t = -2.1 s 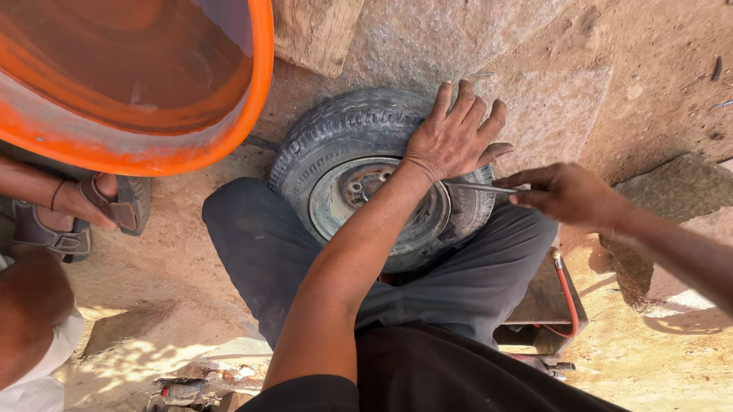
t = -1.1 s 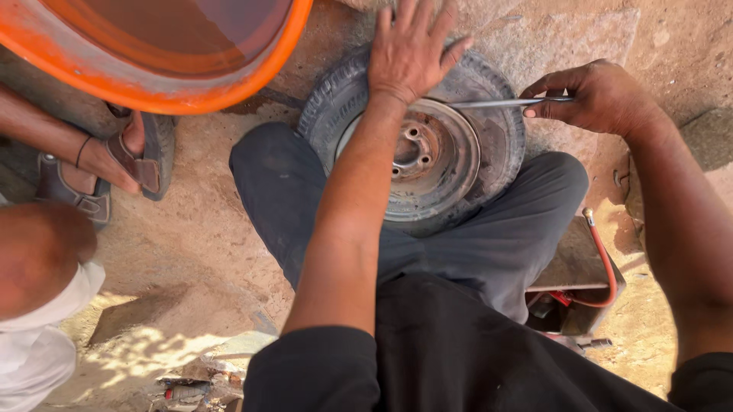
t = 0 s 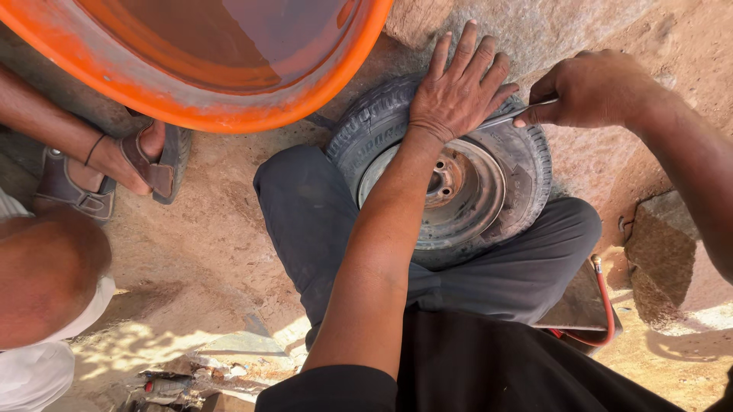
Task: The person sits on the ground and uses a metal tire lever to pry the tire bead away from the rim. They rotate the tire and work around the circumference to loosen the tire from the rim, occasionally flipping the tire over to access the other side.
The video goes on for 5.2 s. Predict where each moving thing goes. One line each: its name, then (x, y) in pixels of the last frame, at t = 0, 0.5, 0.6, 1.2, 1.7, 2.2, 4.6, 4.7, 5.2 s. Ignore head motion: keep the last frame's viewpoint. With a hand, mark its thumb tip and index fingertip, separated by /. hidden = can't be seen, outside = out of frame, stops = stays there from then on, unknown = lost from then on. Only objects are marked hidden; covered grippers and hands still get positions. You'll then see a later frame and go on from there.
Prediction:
small tire on steel rim: (438, 174) (435, 177) (431, 176) (427, 176) (428, 175) (434, 178) (435, 190) (430, 190) (437, 189)
round steel rod tire lever: (513, 116) (525, 96) (525, 97) (487, 98) (475, 77) (576, 184) (395, 281) (395, 276) (451, 241)
left hand: (513, 89)/(502, 54) (443, 92)/(422, 66) (419, 92)/(396, 69) (419, 85)/(398, 62) (417, 85)/(400, 69) (412, 85)/(397, 75) (372, 115)/(351, 105) (379, 121)/(351, 105) (392, 133)/(374, 105)
right hand: (519, 129)/(535, 115) (628, 30)/(596, 37) (626, 30)/(593, 40) (570, 9)/(545, 17) outside/(543, 7) (684, 160)/(651, 154) (408, 308)/(407, 288) (405, 302)/(406, 283) (461, 259)/(470, 242)

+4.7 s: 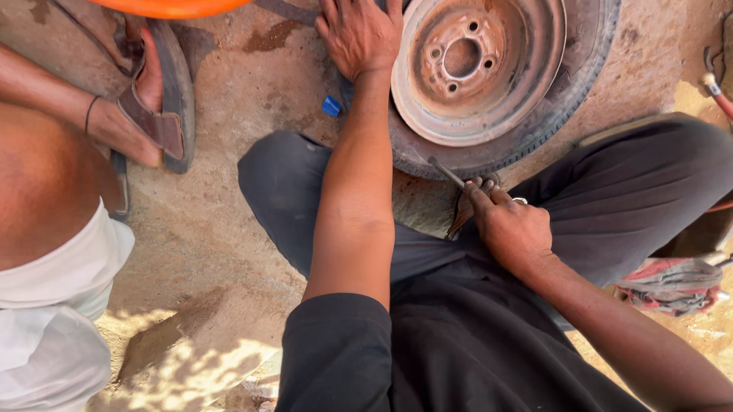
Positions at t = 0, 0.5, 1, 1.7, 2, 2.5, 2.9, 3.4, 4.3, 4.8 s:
small tire on steel rim: (470, 59) (461, 38) (450, 31) (465, 27) (415, 34) (391, 51) (420, 61) (426, 82) (433, 91) (431, 92)
round steel rod tire lever: (456, 180) (516, 96) (694, 21) outside outside outside (539, 18) outside outside outside
left hand: outside outside (533, 55)/(495, 19) (450, 8)/outside (328, 83)/(376, 55) (294, 120)/(313, 123) outside outside outside outside
right hand: (479, 204)/(472, 184) (535, 111)/(539, 91) (676, 63)/(674, 53) outside outside outside (556, 40)/(561, 26) (529, 26)/(538, 10) outside outside

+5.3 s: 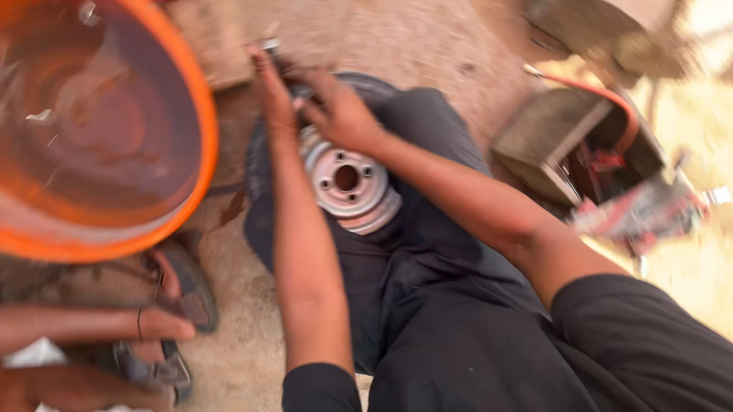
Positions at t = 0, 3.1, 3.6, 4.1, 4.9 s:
round steel rod tire lever: (278, 59) hidden (296, 112) (288, 109) (290, 114)
flat steel tire lever: hidden (447, 182) (435, 113) (394, 102) (365, 104)
right hand: (299, 107)/(292, 74) (439, 190)/(457, 181) (477, 149)/(479, 117) (424, 114)/(403, 93) (366, 105)/(376, 106)

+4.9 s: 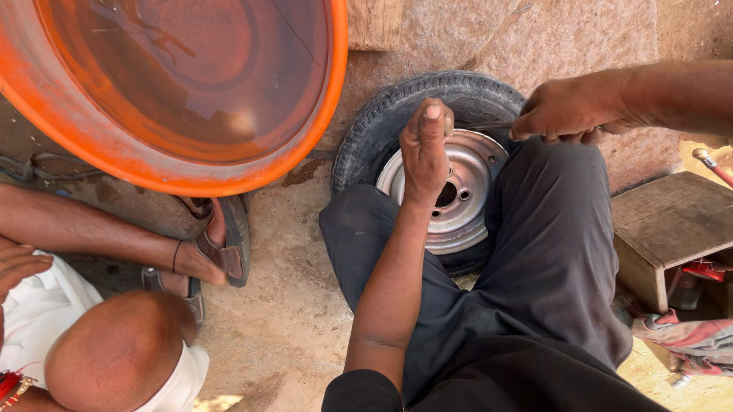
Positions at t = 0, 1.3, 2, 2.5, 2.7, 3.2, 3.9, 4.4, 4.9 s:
small tire on steel rim: (441, 177) (441, 177) (441, 177) (437, 167) (435, 157) stops
round steel rod tire lever: (441, 124) (455, 134) (455, 140) (444, 147) (436, 144) (430, 147) (438, 140) (435, 155) (417, 142)
flat steel tire lever: (504, 126) (486, 138) (488, 152) (454, 131) (445, 138) (442, 138) (447, 126) (450, 142) (449, 145)
left hand: (428, 109)/(444, 133) (552, 175)/(528, 183) (541, 191)/(510, 197) (491, 189)/(477, 145) (455, 178)/(423, 141) (456, 167)/(403, 135) (453, 175)/(447, 138) (413, 167)/(434, 136) (456, 174)/(467, 139)
right hand: (508, 131)/(512, 131) (496, 208)/(500, 201) (451, 219)/(462, 211) (403, 203)/(423, 190) (392, 202)/(419, 185) (416, 211)/(451, 171) (413, 217)/(398, 195) (420, 222)/(409, 209) (369, 201)/(372, 179)

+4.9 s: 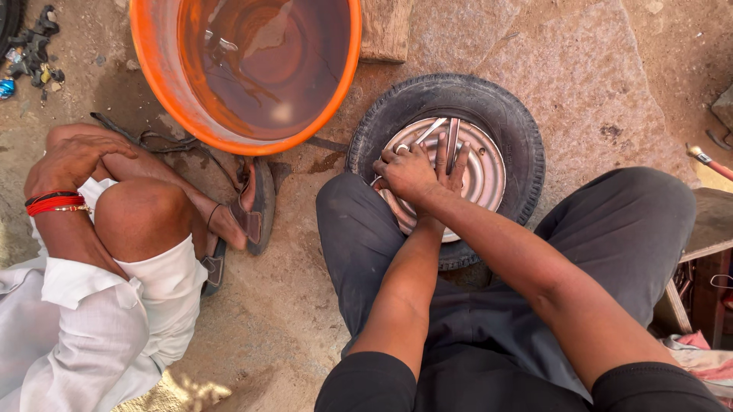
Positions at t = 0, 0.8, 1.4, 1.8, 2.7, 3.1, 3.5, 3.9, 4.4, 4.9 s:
small tire on steel rim: (444, 169) (443, 175) (444, 180) (445, 184) (448, 185) (450, 174) (447, 171) (445, 174) (443, 179) (442, 182)
round steel rod tire lever: (421, 137) (566, 127) (549, 135) (550, 139) (529, 163) (488, 183) (521, 189) (561, 170) (570, 165) (539, 184)
flat steel tire lever: (452, 147) (448, 146) (449, 155) (455, 163) (461, 163) (460, 151) (455, 146) (453, 149) (457, 158) (458, 163)
left hand: (461, 176)/(467, 139) (455, 159)/(438, 138) (460, 166)/(438, 146) (466, 169)/(446, 151) (469, 167)/(449, 152) (469, 160)/(450, 142) (466, 154)/(446, 138) (468, 158)/(444, 140) (471, 162)/(448, 146) (471, 163)/(449, 148)
right hand: (376, 186)/(381, 169) (599, 121)/(588, 117) (580, 139)/(568, 125) (585, 135)/(566, 136) (540, 172)/(537, 170) (470, 203)/(489, 168) (534, 215)/(536, 204) (580, 180)/(571, 172) (597, 163)/(583, 167) (552, 195)/(545, 186)

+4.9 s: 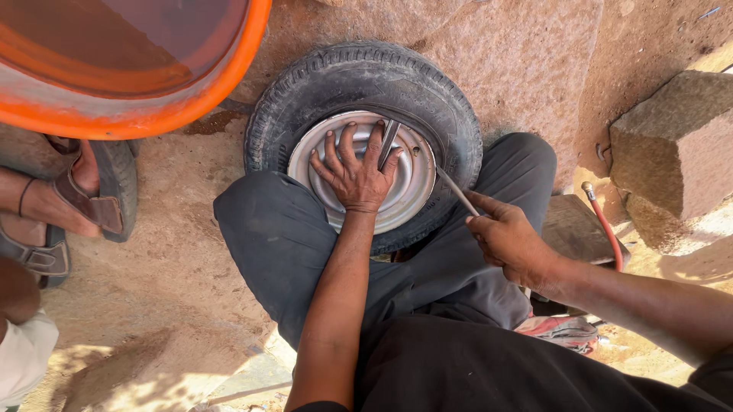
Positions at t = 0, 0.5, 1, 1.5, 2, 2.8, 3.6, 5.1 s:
small tire on steel rim: (363, 152) (370, 152) (368, 150) (364, 150) (365, 150) (376, 141) (371, 153) (367, 149)
round steel rod tire lever: (463, 198) (415, 204) (485, 222) (489, 183) (458, 208) (407, 175) (447, 244) (415, 215)
flat steel tire lever: (386, 145) (389, 141) (388, 131) (390, 139) (395, 141) (398, 127) (393, 129) (376, 124)
left hand: (400, 148)/(379, 126) (404, 151)/(385, 127) (399, 141)/(377, 118) (400, 144)/(379, 121) (403, 145)/(385, 123) (404, 137)/(384, 112) (403, 137)/(381, 113) (392, 122)/(366, 107)
right hand: (473, 220)/(466, 196) (369, 206)/(378, 194) (493, 247)/(491, 219) (507, 196)/(495, 182) (464, 228)/(461, 214) (382, 185)/(385, 188) (456, 264)/(444, 259) (404, 220)/(409, 224)

